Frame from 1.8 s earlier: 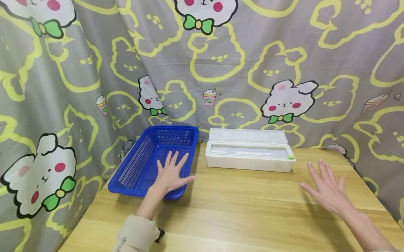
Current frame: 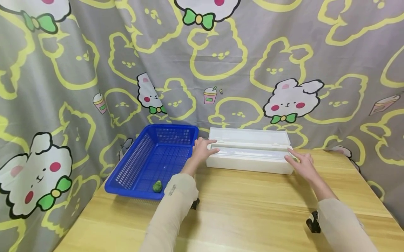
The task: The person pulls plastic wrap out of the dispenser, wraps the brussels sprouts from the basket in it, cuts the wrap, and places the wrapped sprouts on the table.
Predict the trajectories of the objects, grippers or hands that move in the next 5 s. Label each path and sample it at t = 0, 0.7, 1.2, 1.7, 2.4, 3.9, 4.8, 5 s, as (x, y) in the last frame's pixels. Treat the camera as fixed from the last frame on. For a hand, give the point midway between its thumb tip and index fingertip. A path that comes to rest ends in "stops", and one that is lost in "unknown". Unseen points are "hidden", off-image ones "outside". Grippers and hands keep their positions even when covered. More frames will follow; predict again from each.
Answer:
right hand: (290, 153) (286, 154) (284, 154) (282, 153) (279, 155) (268, 156) (264, 146) (262, 145)

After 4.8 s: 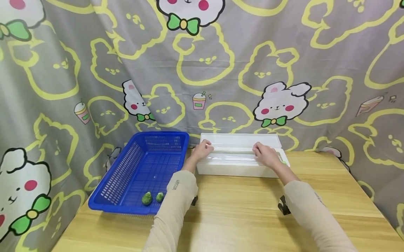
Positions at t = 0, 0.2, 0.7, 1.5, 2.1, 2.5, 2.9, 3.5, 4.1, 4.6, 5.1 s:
clear plastic wrap: (235, 155) (235, 155) (238, 156) (242, 156) (242, 154) (242, 154) (242, 154) (242, 150) (243, 146) (244, 142) (245, 140)
left hand: (213, 147) (214, 149) (212, 147) (211, 147) (209, 147) (210, 146) (209, 146) (208, 141) (207, 133) (207, 127) (206, 123)
right hand: (256, 150) (254, 150) (266, 160) (277, 162) (278, 151) (282, 155) (280, 151) (282, 141) (287, 134) (290, 128) (292, 121)

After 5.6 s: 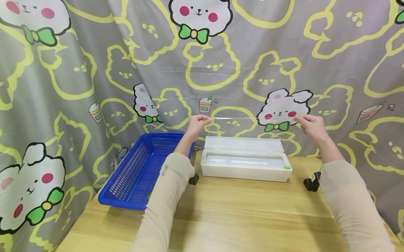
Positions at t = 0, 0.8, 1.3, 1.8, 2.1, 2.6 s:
clear plastic wrap: (249, 139) (250, 133) (250, 128) (251, 124) (251, 121) (255, 122)
left hand: (212, 119) (210, 107) (206, 99) (204, 91) (202, 85) (201, 88)
right hand: (296, 118) (302, 103) (306, 93) (314, 82) (317, 75) (332, 82)

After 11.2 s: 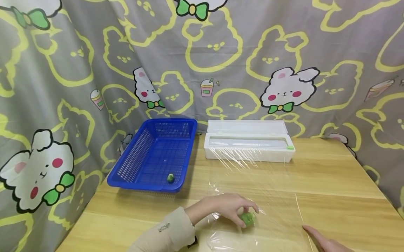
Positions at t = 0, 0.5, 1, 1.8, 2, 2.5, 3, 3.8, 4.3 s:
clear plastic wrap: (254, 202) (254, 202) (253, 202) (254, 202) (253, 202) (252, 202) (252, 199) (250, 192) (251, 192)
left hand: (253, 223) (251, 227) (251, 228) (210, 244) (208, 247) (206, 250) (209, 237) (207, 218) (207, 218)
right hand: (309, 246) (310, 245) (309, 246) (310, 247) (310, 246) outside outside (301, 233) (300, 235)

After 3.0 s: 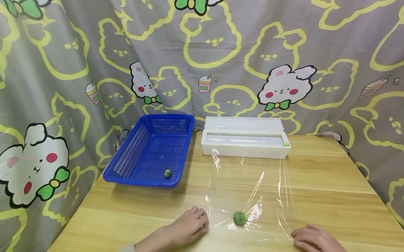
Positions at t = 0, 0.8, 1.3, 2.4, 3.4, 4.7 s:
clear plastic wrap: (248, 195) (246, 188) stops
left hand: (206, 232) (204, 213) (204, 213) (206, 216) (235, 215) (238, 219)
right hand: (297, 246) (295, 227) (294, 229) (290, 229) (290, 232) (242, 220)

